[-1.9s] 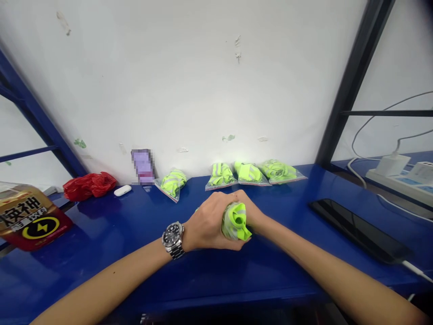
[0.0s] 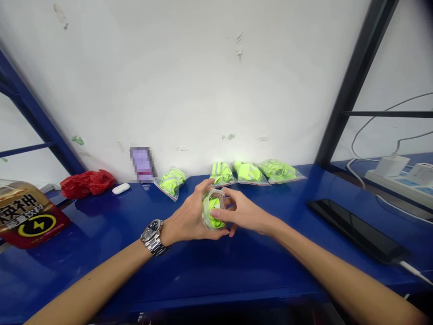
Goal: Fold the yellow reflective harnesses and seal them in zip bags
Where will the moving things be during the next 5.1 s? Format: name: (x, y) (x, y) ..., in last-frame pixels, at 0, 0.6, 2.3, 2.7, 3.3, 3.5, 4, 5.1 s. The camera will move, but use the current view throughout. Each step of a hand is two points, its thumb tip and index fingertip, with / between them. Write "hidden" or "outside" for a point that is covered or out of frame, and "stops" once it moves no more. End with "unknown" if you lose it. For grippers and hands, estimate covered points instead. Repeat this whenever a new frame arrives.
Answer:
yellow reflective harness: (215, 212) (218, 216) (221, 221) (224, 222) (221, 222) (218, 217) (226, 206) (217, 209)
clear zip bag: (214, 209) (218, 218) (226, 217) (228, 217) (225, 218) (228, 219) (227, 202) (217, 203)
left hand: (225, 234)/(217, 179) (228, 238)/(229, 188) (224, 228)/(233, 199) (228, 224)/(235, 199) (224, 224)/(234, 198) (226, 222)/(235, 200) (226, 221)/(238, 186) (201, 182)/(200, 182)
right hand: (210, 216)/(210, 203) (216, 224)/(223, 222) (218, 206)/(225, 203) (221, 202)/(230, 201) (218, 209)/(226, 203) (221, 199)/(227, 202) (228, 202)/(225, 199) (244, 183)/(237, 183)

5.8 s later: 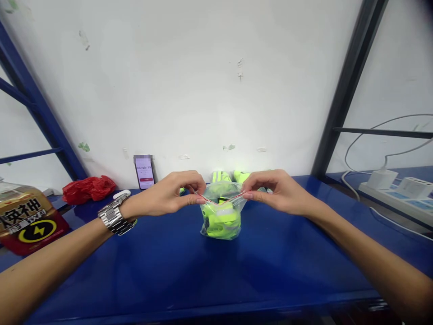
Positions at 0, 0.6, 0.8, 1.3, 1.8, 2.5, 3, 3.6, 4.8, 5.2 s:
yellow reflective harness: (221, 220) (219, 224) (222, 225) (225, 225) (219, 220) (222, 227) (221, 231) (225, 233) (219, 233) (217, 236)
clear zip bag: (222, 214) (220, 217) (222, 217) (225, 218) (220, 214) (221, 222) (222, 224) (224, 227) (219, 228) (217, 232)
left hand: (207, 198)/(201, 198) (202, 194)/(199, 195) (203, 197)/(199, 195) (201, 196)/(197, 196) (197, 193)/(199, 192) (194, 198)/(190, 189) (202, 201)/(206, 195) (202, 201)/(198, 206) (207, 207)/(207, 209) (212, 210)/(210, 214)
right hand: (247, 196)/(244, 198) (248, 199)/(247, 196) (247, 198)/(249, 198) (247, 196)/(250, 196) (248, 190)/(243, 182) (251, 200)/(261, 200) (245, 199)/(237, 194) (247, 204)/(246, 206) (236, 206)/(236, 207) (231, 209)/(230, 213)

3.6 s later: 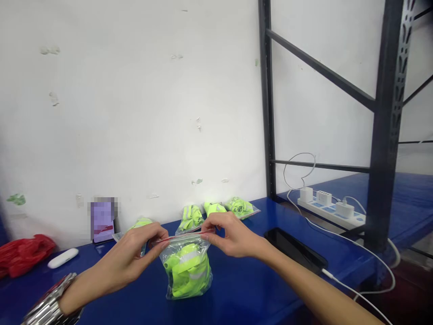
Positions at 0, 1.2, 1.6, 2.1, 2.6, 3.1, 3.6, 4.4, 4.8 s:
yellow reflective harness: (189, 272) (165, 282) (161, 284) (160, 285) (167, 282) (165, 285) (146, 309) (169, 232) (170, 226)
clear zip bag: (187, 265) (163, 277) (159, 281) (158, 281) (165, 279) (163, 282) (151, 304) (168, 235) (170, 229)
left hand: (167, 243)/(164, 249) (172, 248)/(171, 251) (176, 250)/(175, 255) (178, 252)/(176, 257) (177, 248)/(175, 253) (156, 252)/(153, 261) (167, 314)/(173, 291) (166, 243)/(169, 229) (170, 244)/(175, 223)
right hand: (205, 237)/(206, 239) (198, 241)/(198, 242) (193, 245)/(193, 249) (189, 249)/(189, 252) (191, 246)/(189, 250) (209, 243)/(203, 251) (194, 258)/(189, 266) (204, 261)/(204, 273) (203, 270)/(205, 283)

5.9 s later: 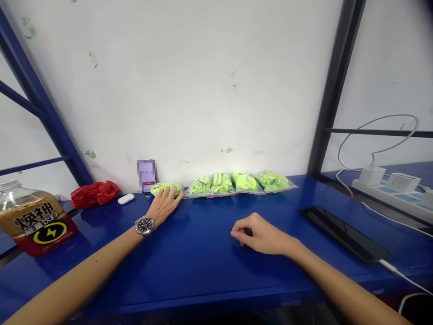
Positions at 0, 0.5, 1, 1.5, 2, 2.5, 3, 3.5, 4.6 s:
yellow reflective harness: (166, 190) (165, 183) (216, 217) (210, 212) (205, 213) (202, 219) (220, 208) (230, 212) (218, 210)
clear zip bag: (166, 190) (165, 185) (218, 215) (211, 213) (205, 215) (199, 223) (214, 210) (227, 213) (245, 197)
left hand: (173, 197)/(181, 193) (163, 186)/(164, 183) (214, 217)/(218, 210) (219, 228)/(213, 234) (213, 232)/(208, 238) (190, 196)/(189, 200) (201, 200)/(190, 197) (211, 215)/(215, 211) (210, 212)/(213, 207)
right hand: (234, 234)/(235, 244) (236, 234)/(237, 243) (227, 211)/(230, 233) (216, 220)/(217, 234) (212, 227)/(215, 240) (222, 234)/(222, 233) (246, 195)/(239, 194) (249, 195)/(248, 204) (264, 180)/(263, 185)

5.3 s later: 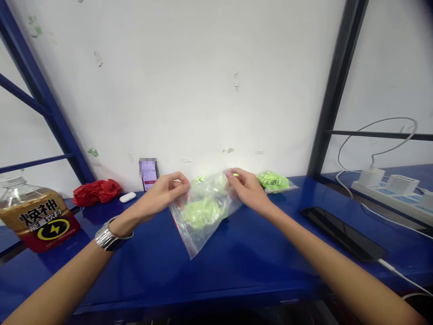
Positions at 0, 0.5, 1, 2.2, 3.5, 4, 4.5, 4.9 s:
yellow reflective harness: (203, 213) (203, 213) (202, 212) (216, 197) (223, 182) (230, 176) (213, 175) (229, 201)
clear zip bag: (204, 209) (165, 198) (171, 194) (169, 199) stops
left hand: (195, 184)/(194, 189) (157, 187)/(155, 192) (183, 192)/(179, 197) unknown
right hand: (230, 173)/(226, 178) (238, 193)/(234, 191) (220, 222)/(219, 210) (221, 204)/(219, 186) (270, 186)/(269, 181) (297, 163)/(293, 159) (263, 153)/(261, 151) (242, 179)/(235, 173)

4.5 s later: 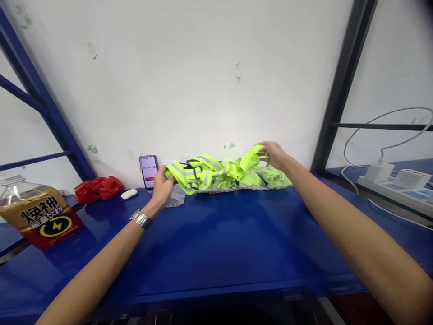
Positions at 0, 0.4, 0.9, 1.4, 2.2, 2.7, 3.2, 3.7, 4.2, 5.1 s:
yellow reflective harness: (215, 172) (232, 198) (232, 196) (225, 186) (221, 186) (221, 189) stops
left hand: (179, 175)/(176, 171) (194, 222)/(210, 220) (218, 239)/(215, 218) (216, 229)/(218, 206) (210, 229)/(217, 210) (214, 228)/(220, 206) (210, 225)/(210, 202) (197, 208)/(190, 190) (208, 224)/(207, 199) (214, 221)/(214, 203)
right hand: (267, 149)/(264, 147) (244, 175)/(237, 170) (255, 173)/(260, 173) (230, 155)/(233, 151) (215, 221)/(214, 213) (222, 219)/(219, 217) (223, 228)/(217, 200) (238, 198)/(240, 180) (229, 218)/(224, 199) (226, 214)/(222, 185)

